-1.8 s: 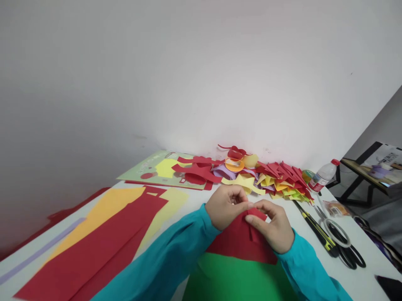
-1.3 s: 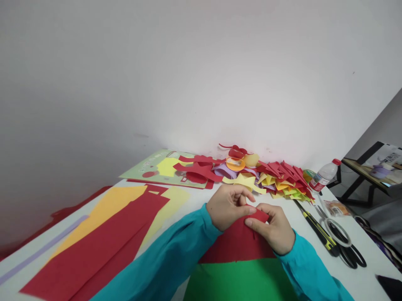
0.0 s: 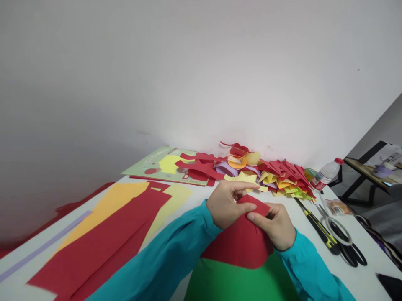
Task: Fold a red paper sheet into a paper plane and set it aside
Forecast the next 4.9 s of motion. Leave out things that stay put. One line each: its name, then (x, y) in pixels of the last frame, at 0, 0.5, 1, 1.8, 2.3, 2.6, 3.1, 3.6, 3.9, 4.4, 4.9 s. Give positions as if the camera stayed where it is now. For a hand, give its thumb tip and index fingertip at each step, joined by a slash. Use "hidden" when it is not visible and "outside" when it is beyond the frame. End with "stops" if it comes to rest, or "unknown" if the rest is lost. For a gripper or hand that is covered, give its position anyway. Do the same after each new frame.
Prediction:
folded red paper sheet: (242, 237) (240, 232) (234, 226) (234, 222) (237, 209) (252, 199) (249, 223) (246, 220) stops
left hand: (255, 207)/(260, 189) (254, 202)/(257, 185) (250, 197)/(252, 176) (247, 195)/(248, 175) (243, 181)/(240, 176) (245, 187)/(236, 183) (232, 231)/(241, 218) (234, 237)/(238, 233) (233, 237)/(239, 233) (234, 239)/(240, 236) (232, 241)/(242, 238)
right hand: (248, 214)/(251, 223) (246, 219)/(246, 219) (242, 228)/(247, 225) (244, 225)/(247, 225) (255, 203)/(266, 188) (248, 220)/(254, 203) (252, 253)/(253, 244) (254, 256)/(247, 239) (253, 257)/(246, 240) (245, 272)/(242, 246) (243, 272)/(245, 249)

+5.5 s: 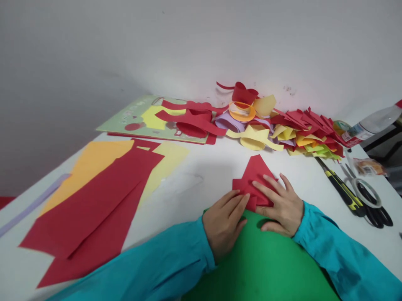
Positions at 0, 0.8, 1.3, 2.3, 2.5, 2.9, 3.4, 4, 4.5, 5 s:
left hand: (246, 218)/(252, 195) (253, 235)/(256, 206) (247, 237)/(256, 209) (247, 238)/(256, 211) (247, 238)/(256, 213) (246, 238)/(254, 213) (248, 239)/(257, 213) (247, 237)/(257, 213) (249, 239)/(256, 214) (246, 236)/(256, 220)
right hand: (258, 231)/(251, 209) (270, 217)/(262, 202) (269, 220)/(261, 197) (270, 220)/(261, 197) (270, 220)/(261, 198) (269, 221)/(262, 196) (270, 222)/(264, 206) (264, 232)/(259, 208) (259, 229)/(254, 210) (260, 224)/(253, 213)

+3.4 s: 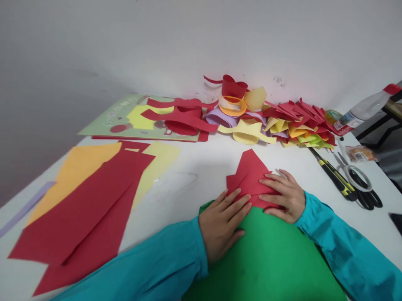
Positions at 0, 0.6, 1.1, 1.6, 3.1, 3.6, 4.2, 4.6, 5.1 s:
left hand: (245, 230)/(253, 205) (244, 229)/(253, 206) (246, 230)/(251, 206) (242, 228)/(252, 212) (250, 240)/(250, 217) (253, 246)/(247, 206) (253, 244)/(245, 209) (252, 243)/(245, 207) (253, 243)/(241, 209)
right hand: (265, 213)/(259, 198) (260, 223)/(254, 200) (255, 220)/(250, 203) (256, 215)/(249, 205) (252, 222)/(246, 205) (253, 220)/(246, 206) (245, 226)/(242, 198) (256, 199)/(253, 200) (262, 196)/(259, 200)

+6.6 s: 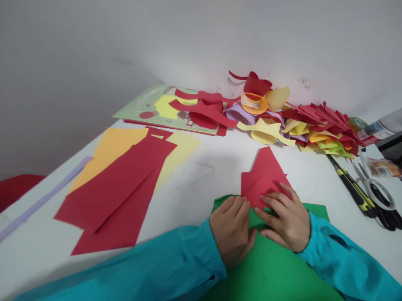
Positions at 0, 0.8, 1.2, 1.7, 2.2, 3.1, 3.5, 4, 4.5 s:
folded red paper sheet: (264, 177) (268, 180) (275, 184) (299, 221) (296, 219) (297, 214) (297, 220) (302, 238) (300, 235)
left hand: (257, 226)/(254, 210) (247, 200)/(241, 205) (250, 198)/(240, 208) (283, 193)/(272, 198) (306, 191)/(299, 191) (287, 175)/(284, 182) (294, 172)/(276, 180) (316, 206)/(298, 210) (306, 199)/(290, 204)
right hand: (259, 233)/(253, 211) (258, 220)/(254, 212) (267, 211)/(263, 211) (317, 250)/(308, 225) (314, 186)/(310, 194) (324, 172)/(318, 180) (323, 175)/(316, 180) (313, 195)/(311, 199) (317, 183)/(313, 192)

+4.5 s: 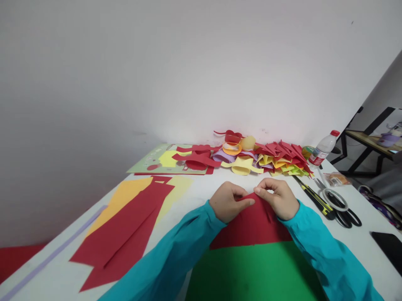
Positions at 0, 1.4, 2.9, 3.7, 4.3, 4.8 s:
folded red paper sheet: (252, 223) (253, 212) (241, 213) (248, 215) (247, 229) (249, 224)
left hand: (254, 200)/(249, 208) (255, 190)/(248, 195) (241, 179)/(240, 182) (252, 196)/(253, 198) (248, 198)/(250, 198) (251, 203)/(245, 193)
right hand: (255, 188)/(259, 195) (255, 187)/(261, 192) (244, 207)/(263, 201) (250, 191)/(253, 196) stops

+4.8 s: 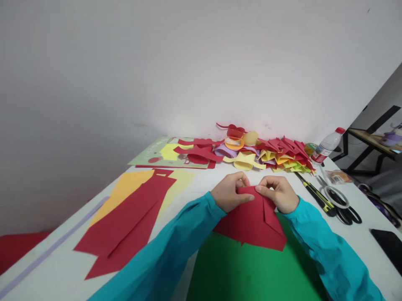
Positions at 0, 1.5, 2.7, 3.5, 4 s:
folded red paper sheet: (252, 219) (262, 207) (252, 215) stops
left hand: (255, 198)/(249, 188) (255, 196)/(248, 199) (253, 191)/(253, 197) (255, 189)/(242, 195) (257, 189)/(236, 194)
right hand: (252, 188)/(259, 195) (266, 175)/(269, 181) (253, 188)/(256, 198) (256, 185)/(259, 195) (257, 183)/(259, 194)

